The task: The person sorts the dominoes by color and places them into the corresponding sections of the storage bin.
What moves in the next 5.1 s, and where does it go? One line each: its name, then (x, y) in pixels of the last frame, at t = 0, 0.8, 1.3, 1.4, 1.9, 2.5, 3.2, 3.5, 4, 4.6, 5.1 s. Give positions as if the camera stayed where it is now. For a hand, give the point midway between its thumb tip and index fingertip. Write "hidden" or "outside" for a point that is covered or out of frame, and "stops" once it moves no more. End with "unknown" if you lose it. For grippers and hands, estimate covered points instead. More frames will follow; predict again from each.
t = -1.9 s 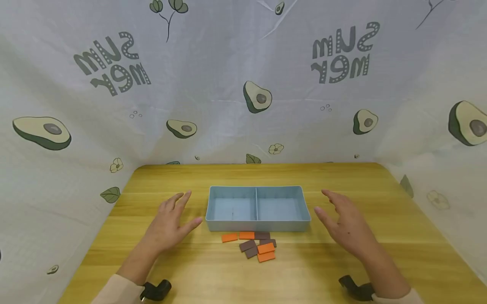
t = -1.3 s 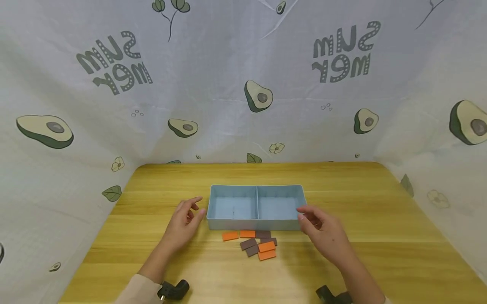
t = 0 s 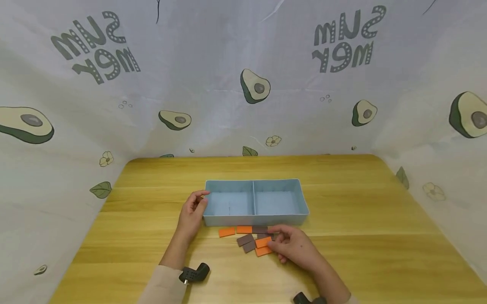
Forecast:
orange domino: (263, 241) (264, 240) (263, 236) (264, 234) (263, 213) (233, 190) (214, 190) (213, 194) stops
right hand: (276, 241) (275, 243) (276, 239) (276, 238) (276, 216) (246, 192) (224, 192) (222, 194) (226, 196) stops

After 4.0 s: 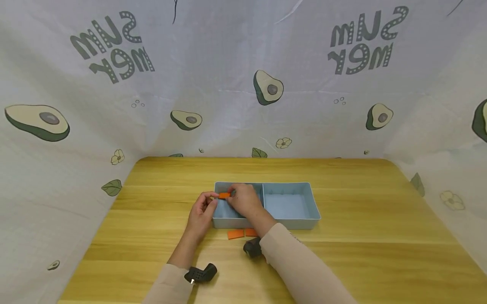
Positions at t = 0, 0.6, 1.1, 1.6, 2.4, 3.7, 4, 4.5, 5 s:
orange domino: (273, 254) (273, 254) (273, 254) (273, 254) (273, 254) (274, 252) (271, 243) (257, 214) (233, 192)
right hand: (235, 197) (236, 198) (237, 197) (242, 184) (282, 247) (288, 257) (285, 247) (270, 218) (246, 195)

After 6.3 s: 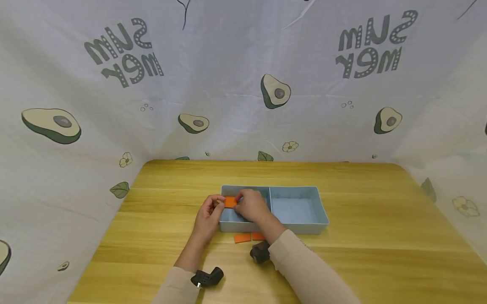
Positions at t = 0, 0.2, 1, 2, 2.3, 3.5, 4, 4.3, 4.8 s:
orange domino: (242, 238) (242, 238) (242, 238) (242, 238) (242, 239) (241, 237) (239, 219) (238, 203) (240, 191)
right hand: (244, 205) (244, 204) (256, 181) (258, 244) (255, 245) (253, 241) (251, 224) (249, 207) (251, 196)

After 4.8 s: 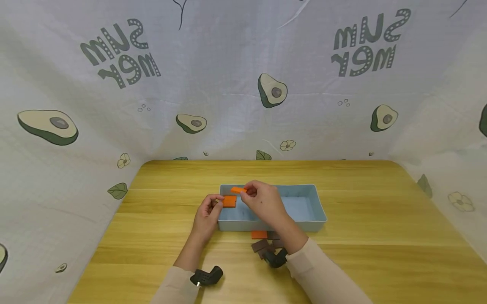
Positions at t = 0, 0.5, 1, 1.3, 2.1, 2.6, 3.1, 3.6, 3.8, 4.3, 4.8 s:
orange domino: (239, 190) (233, 201) (230, 209) stops
orange domino: (259, 235) (259, 235) (259, 235) (259, 235) (259, 235) (259, 235) (259, 235) (259, 235) (257, 236) (239, 254) (240, 253)
right hand: (249, 195) (242, 204) (242, 211) (243, 211) (242, 206) (243, 197) (248, 233) (261, 245) (260, 245) (247, 261) (253, 259)

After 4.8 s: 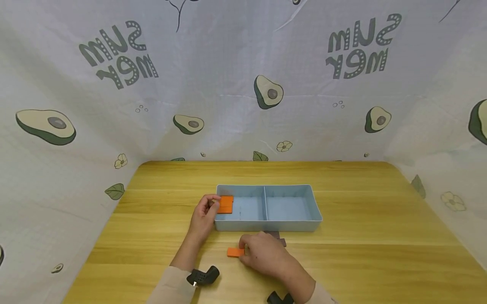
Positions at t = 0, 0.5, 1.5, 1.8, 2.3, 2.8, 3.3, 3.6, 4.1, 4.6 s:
orange domino: (236, 253) (237, 245) (240, 195) (231, 189) (228, 198) (225, 210) (226, 214) (225, 215) stops
right hand: (249, 258) (249, 250) (250, 199) (242, 192) (238, 200) (237, 212) (236, 217) stops

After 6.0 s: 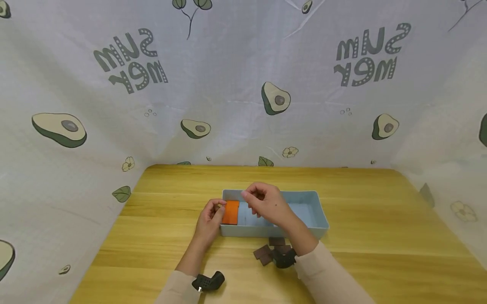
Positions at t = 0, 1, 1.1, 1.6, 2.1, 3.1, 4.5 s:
brown domino: (268, 258) (268, 259) (268, 259) (268, 261) (272, 247) (283, 190) (279, 204)
right hand: (252, 200) (284, 261) (284, 262) (283, 264) (284, 252) (299, 190) (292, 206)

